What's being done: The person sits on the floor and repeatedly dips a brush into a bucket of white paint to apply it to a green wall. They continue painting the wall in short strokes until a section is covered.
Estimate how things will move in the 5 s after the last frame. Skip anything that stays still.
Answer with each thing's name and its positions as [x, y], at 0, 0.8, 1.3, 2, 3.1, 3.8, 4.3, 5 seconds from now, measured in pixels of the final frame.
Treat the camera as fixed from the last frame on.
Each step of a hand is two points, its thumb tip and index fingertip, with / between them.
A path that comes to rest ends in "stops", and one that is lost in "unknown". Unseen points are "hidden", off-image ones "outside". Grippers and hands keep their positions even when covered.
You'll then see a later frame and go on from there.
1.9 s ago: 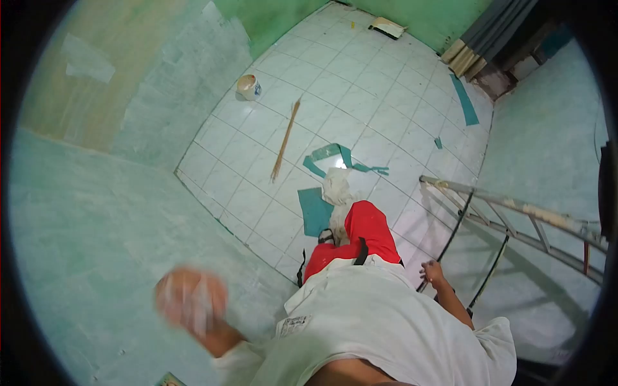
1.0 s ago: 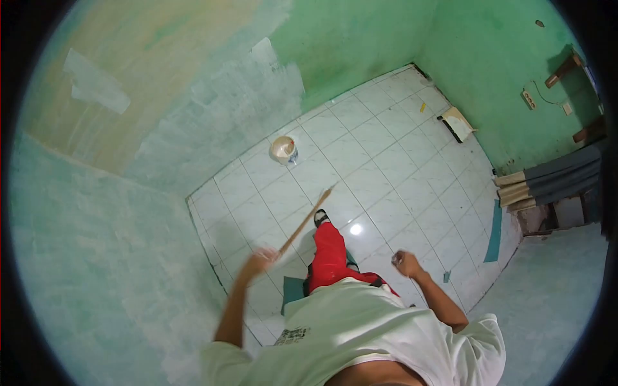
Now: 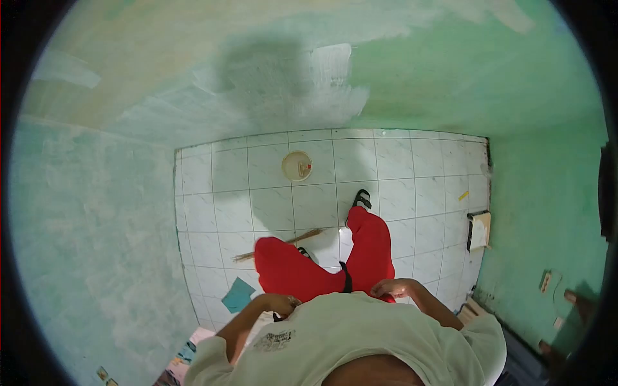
wide paintbrush with wooden handle: [303, 170] [300, 164] [298, 161] [327, 156] [335, 157] stops
white paint bucket with blue label: [296, 166] [296, 166] [296, 166] [320, 163] stops
left hand: [298, 312]/[305, 312] [300, 139]/[294, 139] [279, 147]/[277, 147] [307, 159]/[307, 156] [307, 162]/[304, 161] [305, 161]/[302, 158] [304, 161]/[301, 158] [297, 175]/[293, 172]
right hand: [375, 296]/[371, 298] [301, 171]/[301, 170] [303, 164]/[305, 161] [334, 160]/[334, 156] [344, 158]/[344, 156] stops

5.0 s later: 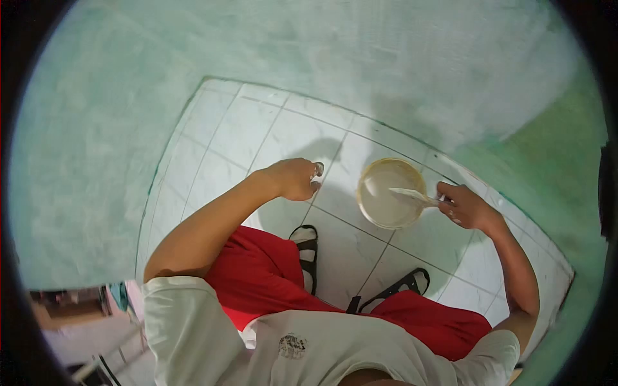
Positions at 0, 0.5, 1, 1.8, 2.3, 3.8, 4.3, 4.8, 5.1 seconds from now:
wide paintbrush with wooden handle: [423, 198] [424, 200] [427, 203] [425, 206] [427, 207] [419, 208] [400, 214] [390, 209] [400, 199]
left hand: [316, 188]/[314, 177] [300, 147]/[296, 146] [294, 287]/[290, 274] [281, 273]/[276, 260] [286, 268]/[282, 258] [212, 337]/[208, 329] [242, 331]/[242, 330] [235, 312]/[235, 312] [217, 288]/[217, 289]
right hand: [443, 207]/[445, 204] [448, 203]/[450, 203] [446, 201]/[451, 203] [446, 205]/[449, 203] [446, 206]/[450, 204] [439, 210]/[443, 199] [412, 223]/[418, 210] [404, 218]/[412, 205] [414, 209]/[413, 196]

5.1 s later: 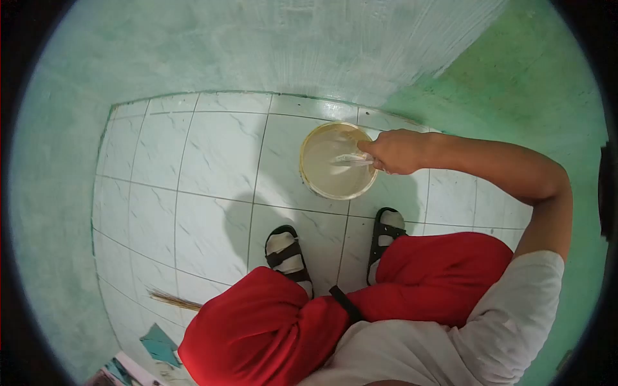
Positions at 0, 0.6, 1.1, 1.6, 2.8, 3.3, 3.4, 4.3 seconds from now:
wide paintbrush with wooden handle: [357, 160] [369, 149] [380, 152] [388, 150] [389, 151] [392, 149] [392, 148] [478, 47]
left hand: [197, 330]/[197, 331] [352, 120]/[326, 122] [377, 116]/[356, 100] [372, 110]/[348, 93] [351, 114]/[334, 99] [342, 109]/[326, 104] [338, 109]/[323, 105] [359, 130]/[330, 132]
right hand: [376, 165]/[370, 152] [400, 170]/[393, 153] [409, 171]/[405, 160] [414, 166]/[415, 161] [413, 164]/[416, 156] [410, 171]/[416, 158] [411, 169]/[417, 157] [478, 62]/[473, 68]

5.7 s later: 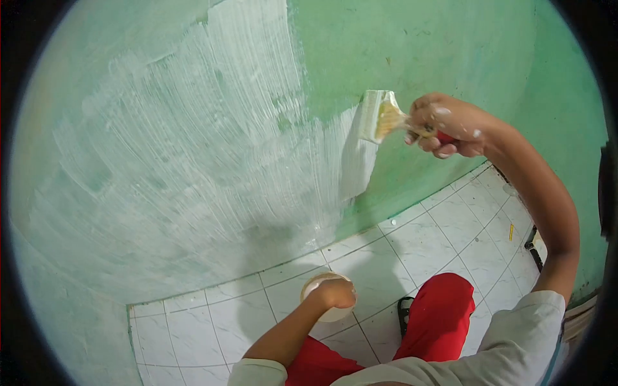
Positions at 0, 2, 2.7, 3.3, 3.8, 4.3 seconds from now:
wide paintbrush with wooden handle: [389, 118] hidden [318, 179] [333, 9] [344, 56] [351, 95]

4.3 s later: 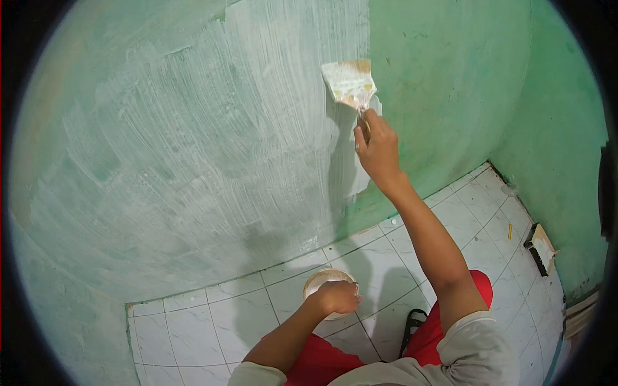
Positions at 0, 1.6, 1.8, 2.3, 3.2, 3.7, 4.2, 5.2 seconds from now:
wide paintbrush with wooden handle: [354, 92] outside [350, 49] outside [315, 49] [287, 62] [203, 15] hidden
right hand: [357, 127]/[361, 113] outside [357, 81]/[364, 77] outside [321, 87]/[327, 76] [316, 53]/[320, 44] [218, 36]/[226, 28] unknown

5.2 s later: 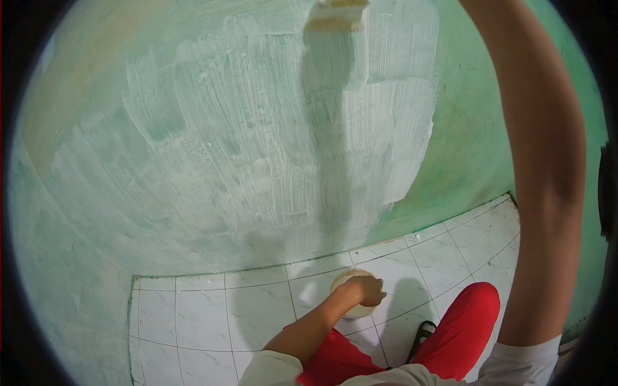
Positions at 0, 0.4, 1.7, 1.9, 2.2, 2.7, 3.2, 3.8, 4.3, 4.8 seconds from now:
wide paintbrush with wooden handle: hidden hidden [397, 136] [419, 74] [408, 118] [392, 227] [396, 212] [421, 152] [384, 239] [384, 230]

